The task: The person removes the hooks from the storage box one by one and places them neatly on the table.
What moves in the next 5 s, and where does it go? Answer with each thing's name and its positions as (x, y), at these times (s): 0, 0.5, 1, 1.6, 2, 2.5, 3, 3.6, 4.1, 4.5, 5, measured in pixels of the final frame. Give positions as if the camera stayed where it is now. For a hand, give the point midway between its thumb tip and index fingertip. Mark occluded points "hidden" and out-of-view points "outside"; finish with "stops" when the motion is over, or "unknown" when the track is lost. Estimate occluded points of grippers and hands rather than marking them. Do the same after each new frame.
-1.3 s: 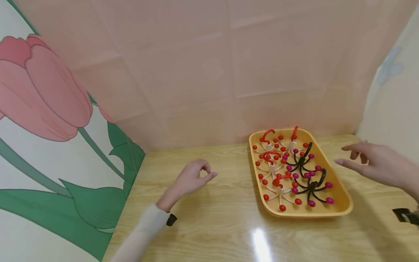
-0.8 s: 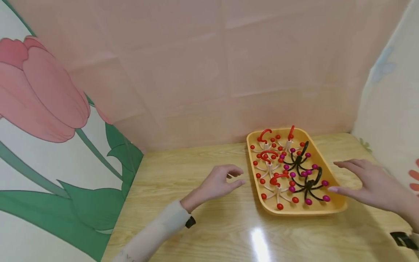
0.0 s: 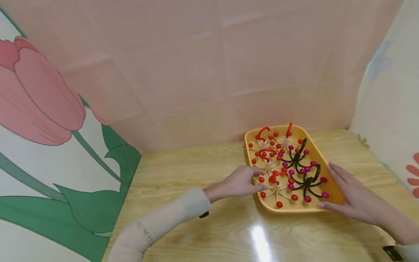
white multi-prong hanger hook with red balls: (277, 188) (277, 188) (277, 188) (277, 188) (277, 187) (277, 187) (276, 180) (258, 165) (240, 159) (228, 158) (226, 155)
left hand: (276, 181) (285, 180) (286, 179) (284, 180) (284, 179) (284, 178) (282, 167) (261, 149) (241, 144) (231, 143) (230, 141)

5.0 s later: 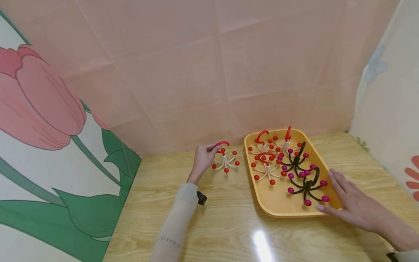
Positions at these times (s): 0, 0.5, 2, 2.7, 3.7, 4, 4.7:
left hand: (229, 144) (227, 143) (227, 140) (262, 145) (320, 170) (327, 177) (332, 175)

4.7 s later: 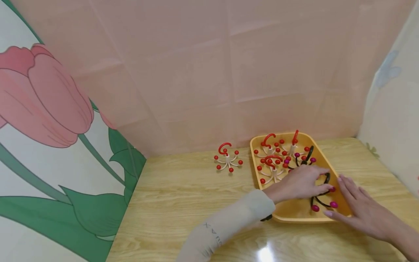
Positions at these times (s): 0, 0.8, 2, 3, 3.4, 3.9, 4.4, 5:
black multi-prong hanger hook with magenta balls: (316, 191) (317, 190) (316, 186) (298, 165) (281, 161) (256, 147) (228, 135) (207, 138)
left hand: (341, 181) (336, 181) (330, 175) (304, 151) (286, 146) (257, 132) (227, 121) (204, 123)

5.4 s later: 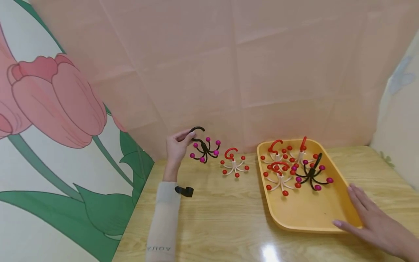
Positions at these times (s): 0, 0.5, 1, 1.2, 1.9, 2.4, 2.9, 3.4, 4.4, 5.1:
black multi-prong hanger hook with magenta balls: (204, 146) (208, 156) (211, 162) (211, 163) (211, 166) stops
left hand: (202, 132) (208, 143) (212, 149) (213, 151) (213, 155) (213, 155) (214, 152) (227, 146) (272, 153) (287, 161)

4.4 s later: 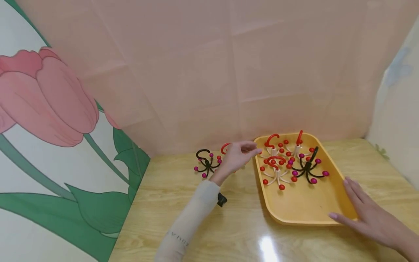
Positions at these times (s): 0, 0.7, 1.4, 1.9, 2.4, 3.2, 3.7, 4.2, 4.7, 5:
white multi-prong hanger hook with red balls: (278, 173) (278, 173) (278, 173) (278, 174) (278, 174) (274, 164) (253, 166) (244, 176) (238, 178) (236, 179)
left hand: (269, 149) (284, 157) (284, 160) (284, 161) (284, 160) (277, 148) (257, 148) (248, 158) (241, 161) (239, 162)

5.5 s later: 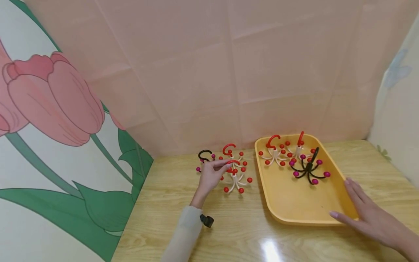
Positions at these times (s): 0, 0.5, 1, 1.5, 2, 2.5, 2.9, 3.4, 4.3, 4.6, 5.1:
black multi-prong hanger hook with magenta balls: (309, 167) (309, 167) (309, 167) (309, 167) (309, 167) (309, 167) (309, 167) (309, 166) (308, 156) (295, 147) (259, 136)
left hand: (239, 164) (239, 165) (238, 165) (245, 160) (273, 152) (306, 151) (329, 153) (325, 156) (319, 141) (306, 130) (266, 120)

